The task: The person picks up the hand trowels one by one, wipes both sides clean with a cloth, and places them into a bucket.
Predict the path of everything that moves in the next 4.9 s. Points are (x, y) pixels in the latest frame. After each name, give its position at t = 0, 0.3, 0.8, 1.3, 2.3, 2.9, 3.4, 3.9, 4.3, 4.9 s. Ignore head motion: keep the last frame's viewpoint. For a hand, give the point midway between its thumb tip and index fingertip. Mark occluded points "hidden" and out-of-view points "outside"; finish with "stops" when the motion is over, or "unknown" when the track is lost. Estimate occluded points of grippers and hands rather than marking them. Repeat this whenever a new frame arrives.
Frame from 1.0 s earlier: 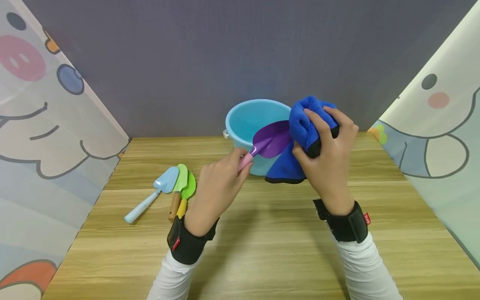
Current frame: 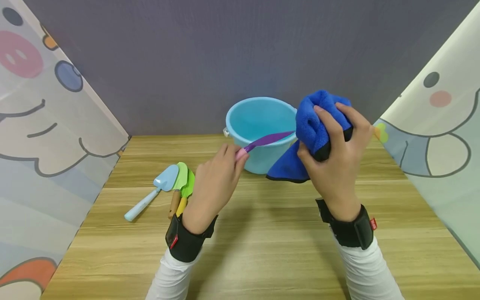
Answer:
purple trowel with pink handle: (259, 142) (257, 142) (240, 154) (271, 126) (269, 142) (269, 144) (270, 144) (269, 146) (266, 148) (266, 149)
blue cloth with black trim: (313, 135) (309, 139) (266, 157) (254, 163) (264, 157) (265, 156) (267, 155) (269, 154) (272, 153) (274, 153)
left hand: (243, 157) (244, 154) (242, 152) (238, 155) (244, 157) (245, 156) (249, 154) (251, 154) stops
right hand: (315, 124) (310, 130) (260, 159) (246, 167) (256, 158) (259, 155) (262, 153) (265, 152) (269, 149) (272, 148)

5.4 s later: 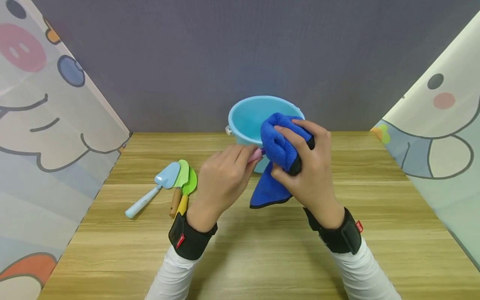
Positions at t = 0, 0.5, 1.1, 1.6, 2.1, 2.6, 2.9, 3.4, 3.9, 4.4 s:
purple trowel with pink handle: (270, 149) (271, 149) (271, 149) (272, 149) (271, 148) (271, 147) (269, 147) (264, 143) (257, 136) (252, 131)
blue cloth with black trim: (280, 152) (282, 154) (291, 150) (299, 147) (304, 144) (311, 141) (314, 140) (318, 137) stops
left hand: (257, 152) (258, 154) (256, 154) (256, 153) (255, 152) (255, 152) (253, 152) (246, 150) (240, 144) (238, 142)
right hand: (278, 146) (280, 144) (291, 138) (301, 133) (310, 128) (317, 125) (317, 124) (323, 123) stops

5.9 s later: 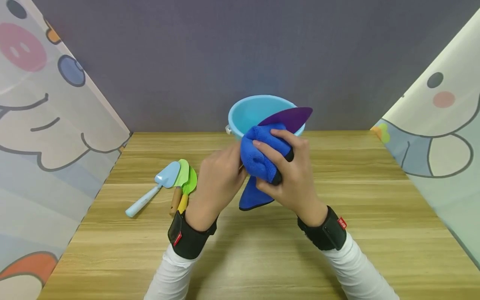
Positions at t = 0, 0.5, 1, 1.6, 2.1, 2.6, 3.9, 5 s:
purple trowel with pink handle: (270, 128) (271, 130) (273, 130) (274, 131) (275, 132) (274, 134) (266, 138) (269, 141)
blue cloth with black trim: (263, 159) (263, 159) (264, 158) (268, 154) (271, 152) (275, 150) (289, 144) (309, 136)
left hand: (247, 155) (249, 158) (249, 159) (249, 158) (252, 156) (256, 152) stops
right hand: (255, 159) (257, 159) (259, 156) (263, 153) (267, 151) (271, 149) (286, 141) (313, 126)

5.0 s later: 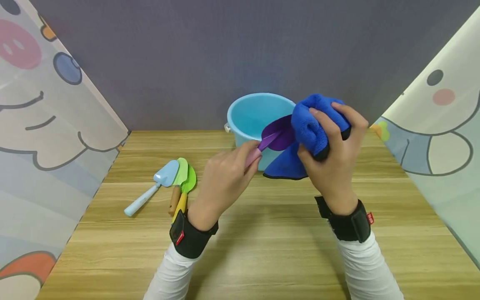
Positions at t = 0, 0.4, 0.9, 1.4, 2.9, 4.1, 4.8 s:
purple trowel with pink handle: (269, 139) (270, 138) (267, 136) (262, 132) (262, 124) (269, 127) (272, 128)
blue cloth with black trim: (309, 134) (317, 131) (328, 128) (330, 129) (262, 165) (267, 161) (271, 159)
left hand: (259, 151) (258, 151) (252, 150) (247, 147) (244, 143) (251, 150) (254, 152)
right hand: (313, 125) (324, 120) (337, 113) (337, 115) (263, 157) (267, 149) (272, 146)

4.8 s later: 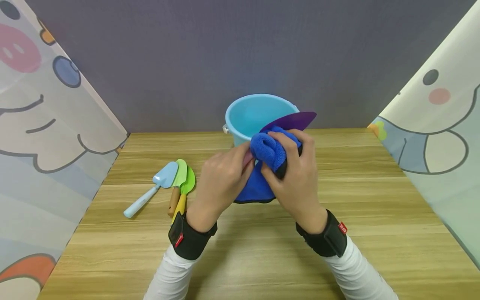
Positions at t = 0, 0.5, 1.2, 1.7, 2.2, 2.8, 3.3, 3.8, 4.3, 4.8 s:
purple trowel with pink handle: (269, 129) (269, 130) (271, 131) (269, 136) (270, 138) (269, 140) (265, 138) (262, 136) (258, 137) (252, 133)
blue cloth with black trim: (268, 160) (269, 160) (275, 156) (283, 152) (294, 148) (304, 144) (301, 144) (301, 144) (298, 144) (303, 141)
left hand: (252, 153) (252, 153) (255, 154) (256, 155) (257, 155) (255, 155) (251, 152) (252, 149) (246, 150) (239, 144)
right hand: (269, 147) (269, 147) (276, 143) (285, 137) (297, 131) (312, 124) (310, 124) (307, 124) (303, 126) (311, 122)

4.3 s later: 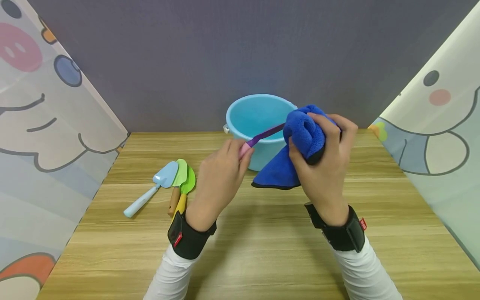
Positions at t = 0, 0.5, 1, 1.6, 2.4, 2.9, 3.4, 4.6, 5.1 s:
purple trowel with pink handle: (259, 137) (253, 133) (256, 137) (262, 132) (268, 134) (269, 134) (270, 136) (264, 149) (266, 148)
blue cloth with black trim: (299, 145) (304, 142) (303, 146) (259, 160) (262, 160) (263, 159) (266, 159) (279, 153) (286, 150)
left hand: (247, 150) (239, 144) (244, 147) (236, 151) (240, 156) (241, 157) (241, 158) (255, 152) (255, 154)
right hand: (304, 126) (312, 123) (306, 130) (252, 159) (255, 159) (256, 157) (260, 155) (276, 145) (286, 140)

